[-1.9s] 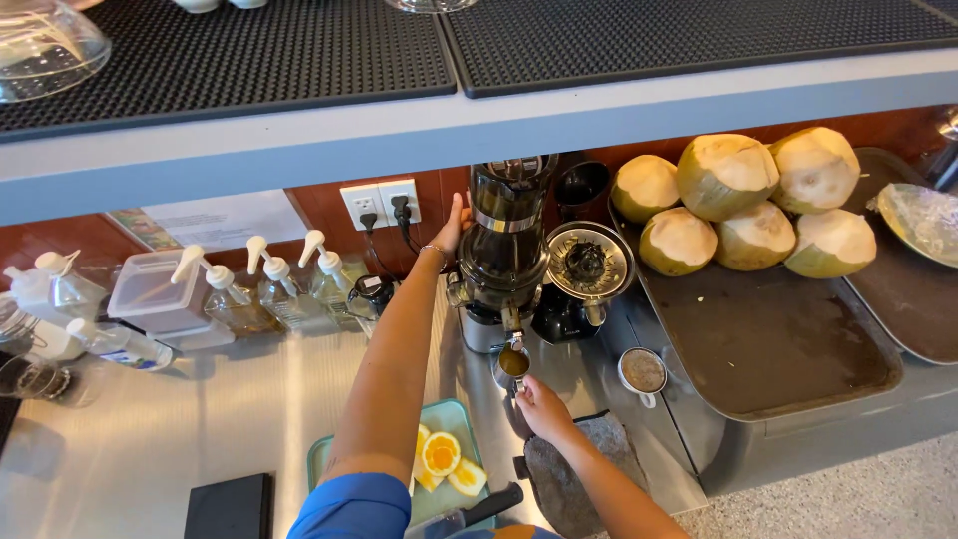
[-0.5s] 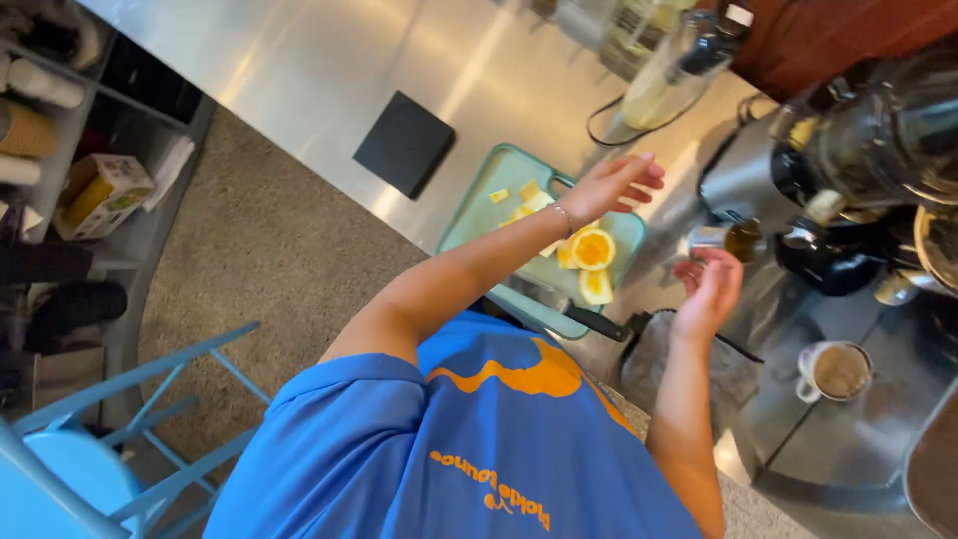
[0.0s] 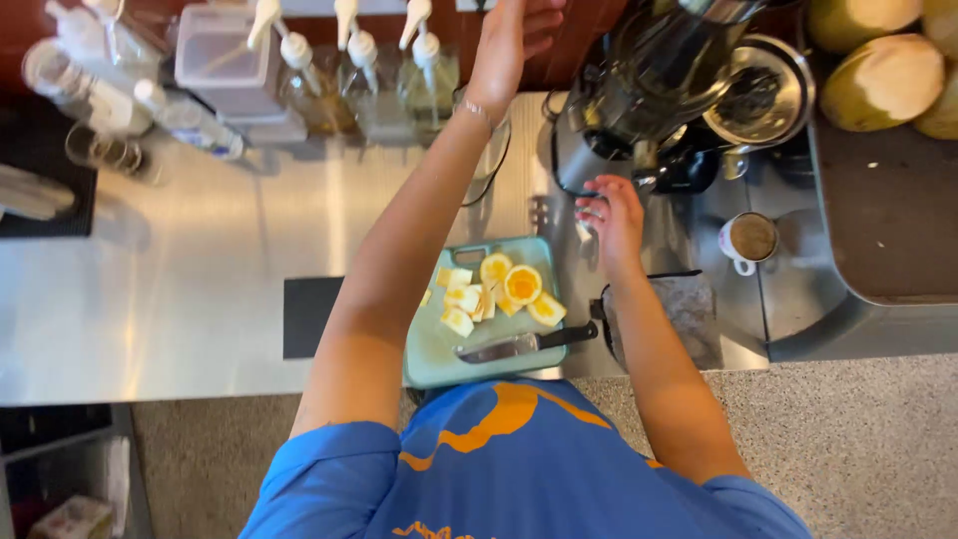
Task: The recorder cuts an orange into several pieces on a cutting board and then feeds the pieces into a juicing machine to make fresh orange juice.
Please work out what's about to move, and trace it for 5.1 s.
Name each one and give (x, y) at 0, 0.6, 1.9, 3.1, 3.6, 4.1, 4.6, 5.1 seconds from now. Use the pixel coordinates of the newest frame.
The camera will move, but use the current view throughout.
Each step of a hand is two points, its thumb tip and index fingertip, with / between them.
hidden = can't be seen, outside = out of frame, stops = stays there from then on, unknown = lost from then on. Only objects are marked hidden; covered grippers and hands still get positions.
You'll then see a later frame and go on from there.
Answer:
left hand: outside outside/(654, 18) (210, 412)/(218, 409) outside outside outside outside outside
right hand: (611, 183)/(601, 178) (629, 155)/(608, 146) (235, 335)/(232, 336) outside outside outside outside outside

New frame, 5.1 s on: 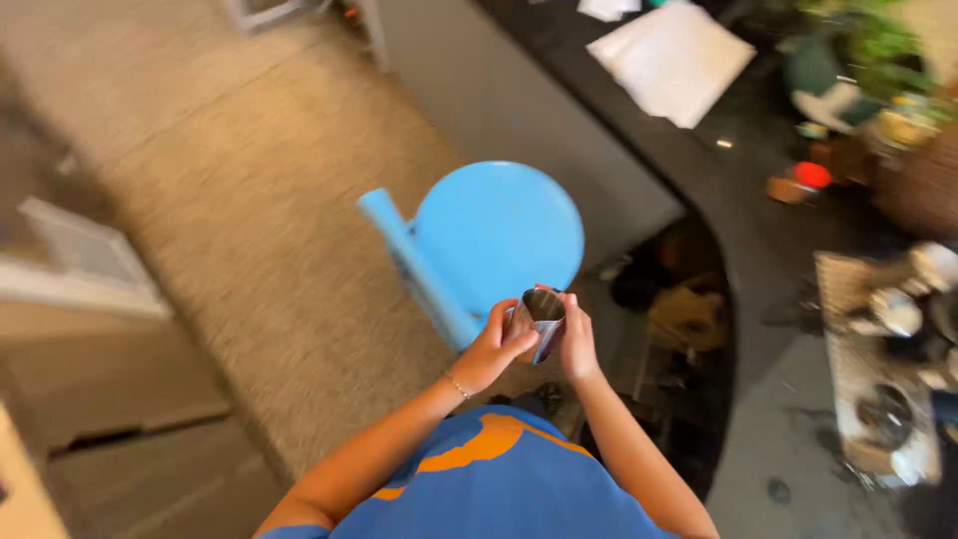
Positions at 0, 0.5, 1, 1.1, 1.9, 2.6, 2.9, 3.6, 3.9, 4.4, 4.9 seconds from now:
small steel pitcher: (539, 319) (132, 388) outside outside outside outside outside stops
left hand: (533, 341)/(525, 310) (191, 387)/(134, 374) outside outside outside outside outside outside outside outside outside
right hand: (572, 302)/(543, 301) (229, 366)/(222, 355) outside outside outside outside outside outside outside outside outside

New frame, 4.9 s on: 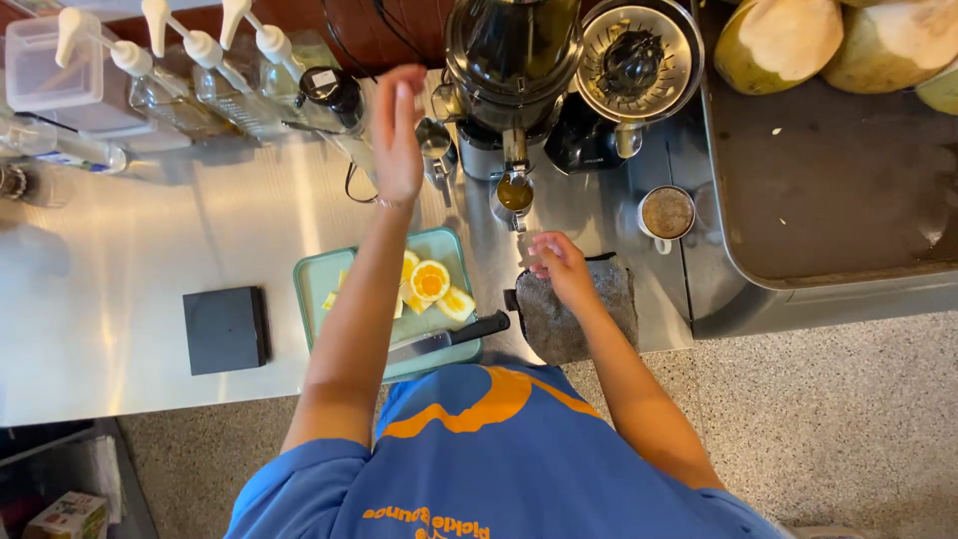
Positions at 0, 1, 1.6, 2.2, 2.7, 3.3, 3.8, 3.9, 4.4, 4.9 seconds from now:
small steel pitcher: (513, 198) (530, 202) (517, 208) (517, 199) (528, 197) stops
left hand: (402, 88)/(416, 73) (462, 214)/(426, 187) (473, 276)/(479, 269) (521, 221)/(529, 212) (522, 177)/(515, 193) (523, 187)/(515, 191) (525, 192)/(526, 198) stops
right hand: (540, 246)/(536, 240) (533, 237)/(554, 203) (542, 226)/(543, 221) (530, 229)/(522, 224) (540, 222)/(535, 237) stops

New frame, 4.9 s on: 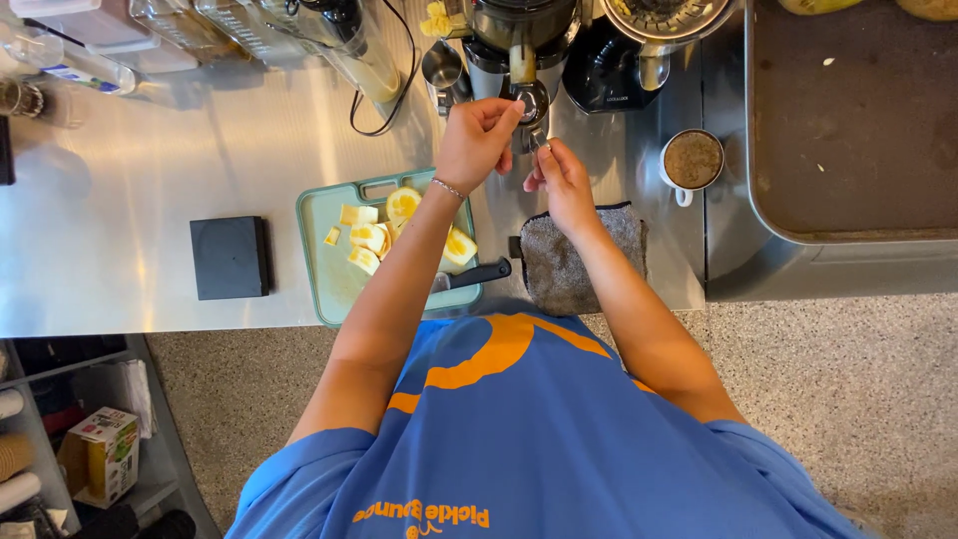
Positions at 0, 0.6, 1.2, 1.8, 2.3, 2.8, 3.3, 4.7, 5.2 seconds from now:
small steel pitcher: (443, 70) (444, 63) (439, 77) (438, 78) (422, 50) (427, 42) (423, 44) (417, 43) (433, 46)
left hand: (521, 106)/(526, 121) (456, 94)/(441, 92) (473, 93)/(473, 98) (453, 110)/(462, 109) (435, 89)/(443, 86) (435, 85)/(432, 76) (437, 84)/(441, 74) (436, 85)/(437, 78) (441, 89)/(449, 85)
right hand: (543, 149)/(536, 166) (544, 148)/(536, 166) (542, 149)/(535, 168) (541, 152)/(536, 169) (540, 154)/(533, 170) (540, 157)/(533, 173) (539, 159)/(533, 176) (556, 141)/(543, 164) (562, 134)/(549, 165)

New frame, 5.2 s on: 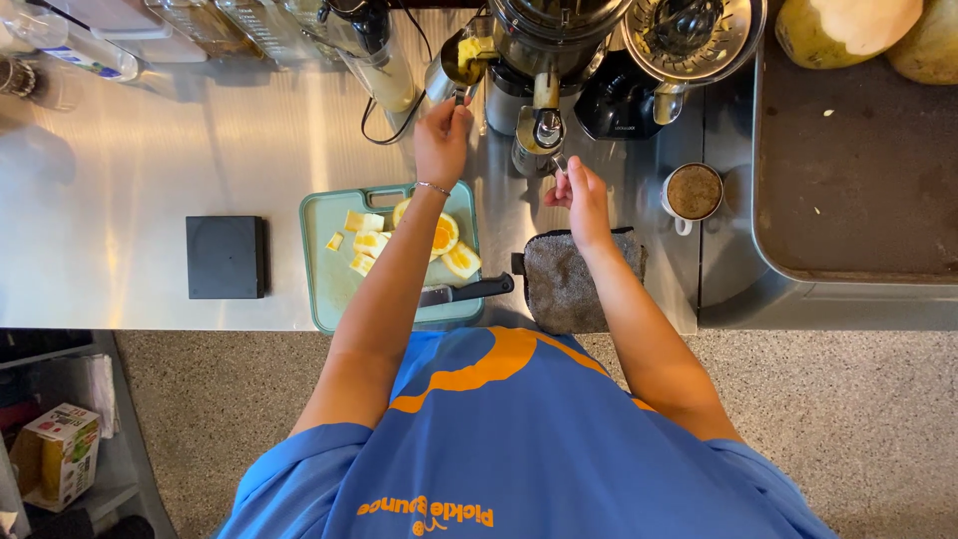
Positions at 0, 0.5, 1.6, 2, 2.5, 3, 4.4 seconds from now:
small steel pitcher: (458, 66) (462, 77) (462, 95) stops
left hand: (463, 107)/(470, 104) (464, 115)/(471, 109) (459, 126)/(451, 120) (472, 134)/(474, 145) (542, 143)/(532, 150) (540, 143)/(532, 152) (556, 145)/(563, 107)

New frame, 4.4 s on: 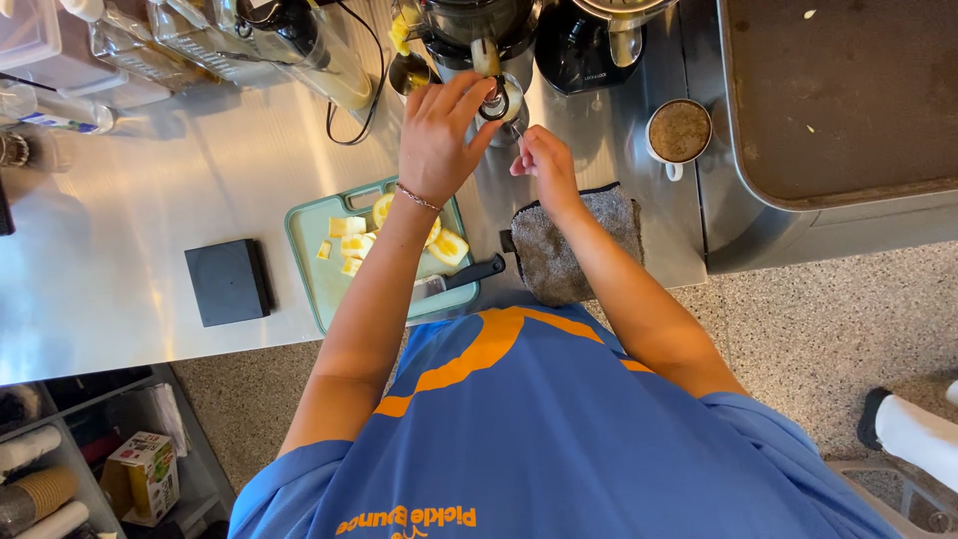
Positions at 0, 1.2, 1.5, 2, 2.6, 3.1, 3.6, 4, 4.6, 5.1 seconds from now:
small steel pitcher: (504, 111) (496, 115) (498, 115) (501, 114) (504, 115) (502, 113) (493, 110) (488, 98) (489, 109) (469, 152)
left hand: (496, 124)/(489, 83) (459, 91)/(459, 76) (468, 89)/(470, 75) (484, 97)/(478, 75) (487, 102)/(476, 77) (487, 113)/(479, 82) outside outside outside (413, 280)/(415, 271)
right hand: (530, 133)/(526, 157) (525, 137)/(522, 158) (527, 137)/(524, 158) (527, 138)/(522, 156) (524, 137)/(522, 159) (522, 139)/(521, 158) (527, 137)/(527, 158) (527, 123)/(526, 144) (524, 143)/(526, 159) (507, 188)/(512, 169)

